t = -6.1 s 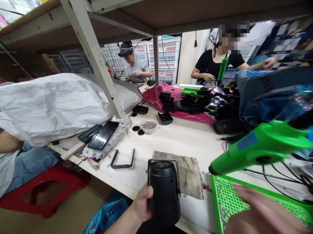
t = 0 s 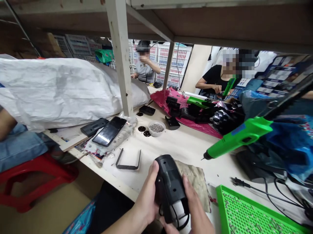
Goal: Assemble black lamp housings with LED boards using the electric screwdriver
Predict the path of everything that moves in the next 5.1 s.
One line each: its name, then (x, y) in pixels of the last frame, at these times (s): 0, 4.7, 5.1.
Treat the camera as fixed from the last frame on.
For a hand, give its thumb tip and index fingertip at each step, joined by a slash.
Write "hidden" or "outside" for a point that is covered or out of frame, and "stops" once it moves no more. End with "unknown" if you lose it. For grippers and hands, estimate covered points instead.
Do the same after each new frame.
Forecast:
black lamp housing with power cord: (171, 189) (174, 176) (174, 174)
left hand: (157, 161)/(172, 167) (173, 168)/(175, 167) (174, 166)/(177, 167)

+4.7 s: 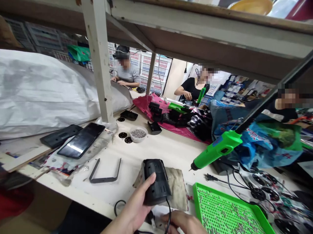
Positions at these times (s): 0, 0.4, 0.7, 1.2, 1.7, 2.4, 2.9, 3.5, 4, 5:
black lamp housing with power cord: (155, 182) (155, 180) (162, 181) (163, 184) (160, 188) (161, 187) (164, 189) (164, 189) (161, 186) (160, 179)
black lamp cover shell: (158, 179) (158, 178) (164, 180) (164, 183) (161, 188) (162, 186) (165, 187) (166, 187) (163, 184) (162, 178)
green electric screwdriver: (217, 150) (217, 150) (224, 151) (216, 151) (254, 185) (231, 175) (222, 175) (233, 171) (223, 167) (234, 197)
left hand: (154, 174)/(156, 173) (155, 171)/(158, 172) (163, 177)/(162, 170) (165, 180)/(160, 170) (163, 185)/(157, 170) (165, 183)/(158, 169) (169, 187)/(163, 170) (171, 188)/(164, 172) (168, 184)/(164, 172) (164, 174)/(158, 167)

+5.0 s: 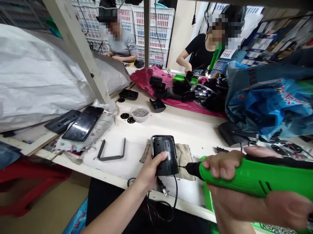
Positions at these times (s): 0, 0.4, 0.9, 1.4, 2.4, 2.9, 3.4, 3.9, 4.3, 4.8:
black lamp housing with power cord: (164, 155) (164, 157) (167, 160) (165, 159) (168, 164) (167, 163) (167, 164) (167, 162) (166, 159) (157, 163)
black lamp cover shell: (166, 155) (166, 156) (169, 158) (166, 157) (169, 163) (170, 163) (170, 163) (169, 162) (169, 158) (162, 160)
green electric screwdriver: (257, 177) (252, 173) (243, 208) (213, 187) (297, 173) outside outside outside (239, 116) (239, 116)
left hand: (167, 151)/(162, 145) (168, 153)/(163, 145) (174, 159)/(164, 144) (171, 157)/(165, 147) (170, 161)/(165, 148) (168, 159)/(168, 155) (169, 160)/(164, 147) (167, 158)/(165, 150) (151, 145)/(166, 146) (143, 145)/(160, 142)
right hand: (305, 201)/(252, 153) (242, 182)/(218, 155) unknown

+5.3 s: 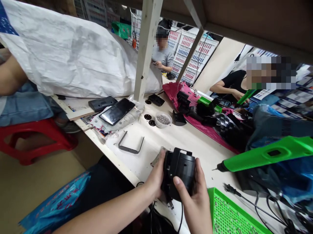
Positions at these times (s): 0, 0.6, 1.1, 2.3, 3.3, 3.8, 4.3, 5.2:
black lamp housing with power cord: (170, 174) (171, 170) (172, 169) (174, 170) (179, 176) (178, 177) (176, 176) (178, 178)
black lamp cover shell: (184, 173) (197, 160) (194, 160) (196, 159) stops
left hand: (164, 150)/(183, 157) (161, 149)/(178, 157) (161, 150)/(176, 156) (163, 149)/(179, 158) (175, 155)/(184, 159) (176, 155)/(185, 165) (174, 155)/(185, 166) (177, 155)/(185, 165)
right hand: (178, 178)/(198, 160) (191, 159)/(207, 151) (189, 157)/(203, 150) (185, 170)/(181, 170) (190, 182)/(188, 180) (189, 182)/(187, 181) (187, 176)/(184, 181) (190, 175)/(190, 184)

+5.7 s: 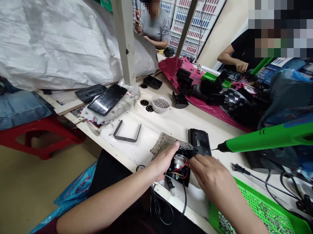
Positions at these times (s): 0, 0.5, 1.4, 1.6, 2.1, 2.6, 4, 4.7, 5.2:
black lamp housing with power cord: (179, 164) (181, 161) (178, 153) stops
left hand: (178, 142)/(184, 148) (178, 138)/(186, 146) (172, 167)/(178, 165) (172, 167)/(176, 166) (172, 168)/(178, 163) (172, 168)/(178, 164) (172, 171)/(179, 169) unknown
right hand: (192, 164)/(192, 171) (191, 161)/(193, 168) (190, 151)/(189, 157) (187, 151)/(187, 156) (187, 153)/(187, 158) (190, 152)/(190, 158) (192, 181)/(185, 172) (194, 177)/(186, 169) (193, 181)/(191, 170)

